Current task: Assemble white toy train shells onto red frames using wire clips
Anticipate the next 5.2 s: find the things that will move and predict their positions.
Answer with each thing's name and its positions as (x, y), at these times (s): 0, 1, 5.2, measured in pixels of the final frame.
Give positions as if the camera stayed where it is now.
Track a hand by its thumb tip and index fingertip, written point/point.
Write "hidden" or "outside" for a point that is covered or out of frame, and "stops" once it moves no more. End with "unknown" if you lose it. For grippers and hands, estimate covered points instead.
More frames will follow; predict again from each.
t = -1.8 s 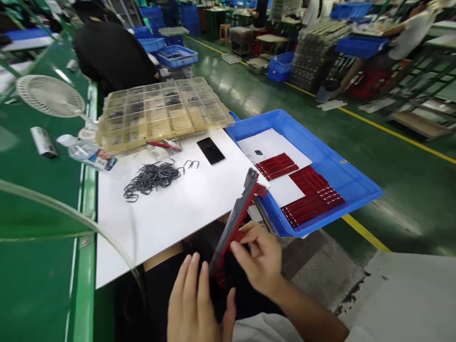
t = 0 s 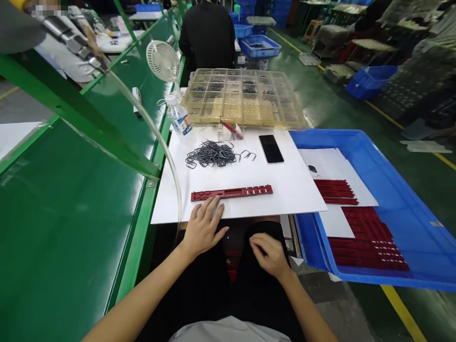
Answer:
white train shell with red stripe: (137, 102) (137, 102) (210, 267)
left hand: (227, 223)/(224, 205) (218, 216)/(215, 201) (178, 302)/(201, 281)
right hand: (257, 241)/(252, 243) (255, 193)/(256, 182) (259, 316)/(253, 294)

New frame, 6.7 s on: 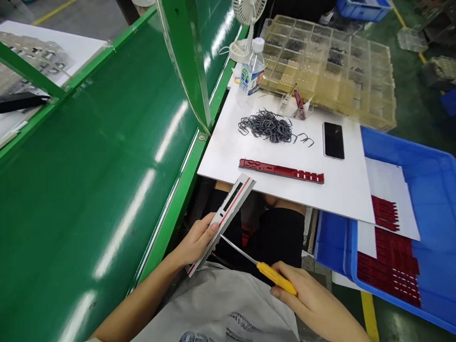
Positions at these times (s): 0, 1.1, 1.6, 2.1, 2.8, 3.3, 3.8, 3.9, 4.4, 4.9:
white train shell with red stripe: (222, 224) (227, 221) (228, 225) (272, 253) (297, 201) (295, 167) (291, 168) (290, 168) (283, 168) (274, 167)
left hand: (219, 221)/(221, 231) (207, 228)/(224, 221) (214, 232)/(228, 221) (233, 260)/(240, 241) (255, 199)/(251, 189) (260, 160)/(256, 151) (256, 166)/(246, 164) (257, 165)/(250, 160) (254, 170)/(255, 161) (300, 179)/(295, 169)

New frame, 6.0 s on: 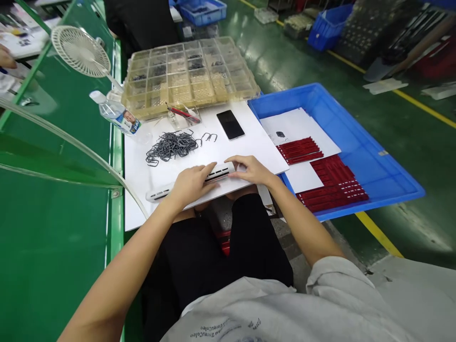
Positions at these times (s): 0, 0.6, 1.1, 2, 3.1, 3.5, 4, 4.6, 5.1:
white train shell with red stripe: (192, 181) (228, 245) (226, 246) (224, 254) (225, 246) (207, 261) (207, 266) (193, 262) (161, 256)
left hand: (216, 183)/(214, 164) (200, 282)/(201, 250) (189, 298)/(190, 258) (188, 311)/(184, 268) (182, 277)/(168, 256) (209, 289)/(202, 249) (213, 283)/(215, 277) (199, 287)/(198, 273) (164, 274)/(177, 271)
right hand: (227, 176)/(222, 165) (264, 243)/(257, 209) (252, 238)/(255, 211) (251, 244)/(254, 216) (249, 250)/(255, 219) (217, 274)/(224, 236) (225, 231)/(221, 225) (190, 240)/(210, 251) (207, 143)/(207, 142)

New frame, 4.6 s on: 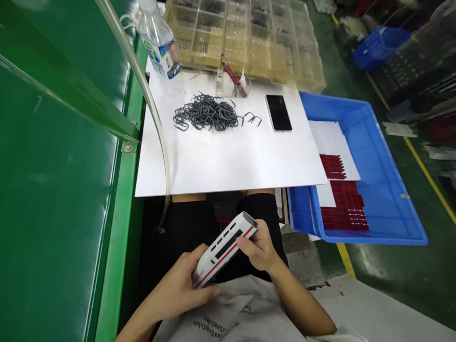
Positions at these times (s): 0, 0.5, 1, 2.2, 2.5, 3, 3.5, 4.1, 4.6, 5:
white train shell with red stripe: (217, 255) (182, 239) hidden (191, 251) (208, 252) (210, 270) (212, 275) (218, 285) (218, 288) (223, 281)
dark U-shaped wire clip: (256, 121) (257, 123) (254, 149) (258, 150) (245, 185) (233, 248) hidden hidden hidden hidden
left hand: (216, 282)/(212, 264) (191, 264)/(195, 258) unknown
right hand: (234, 236)/(243, 249) (254, 125)/(252, 123) (259, 153)/(251, 151) (255, 150)/(251, 146) (247, 185)/(236, 179) (242, 267)/(223, 251) (249, 286)/(228, 255) (268, 287)/(239, 278) (267, 296)/(239, 279) (262, 283)/(242, 260)

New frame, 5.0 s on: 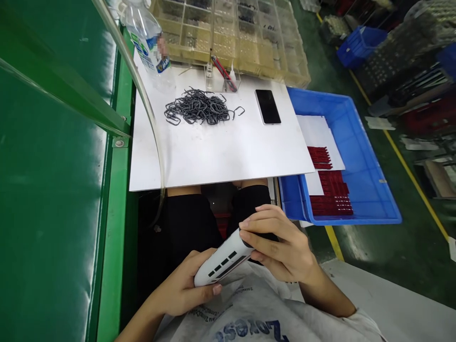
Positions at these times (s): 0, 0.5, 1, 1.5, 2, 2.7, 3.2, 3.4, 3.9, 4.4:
white train shell with red stripe: (222, 260) (229, 274) (229, 268) (227, 252) (139, 271) (157, 235) (175, 243) (178, 245) (184, 249) (204, 239)
dark U-shaped wire clip: (239, 111) (239, 111) (239, 111) (239, 111) (239, 111) (236, 111) (252, 153) (252, 153) (252, 153) (238, 163)
left hand: (224, 286)/(230, 268) (225, 311)/(234, 290) (228, 297)/(239, 279) (225, 270)/(229, 250) (132, 277)/(155, 235) (162, 267)/(169, 245) (174, 250)/(189, 241) (183, 248)/(191, 246) (194, 249)/(196, 243) (211, 257)/(210, 244)
right hand: (256, 255)/(238, 235) (260, 273)/(243, 257) (262, 256)/(246, 234) (243, 246)/(240, 212) (223, 250)/(227, 244) (243, 114)/(236, 118) (247, 143)/(238, 136) (256, 160)/(248, 151) (264, 142)/(256, 138) (236, 167)/(231, 161)

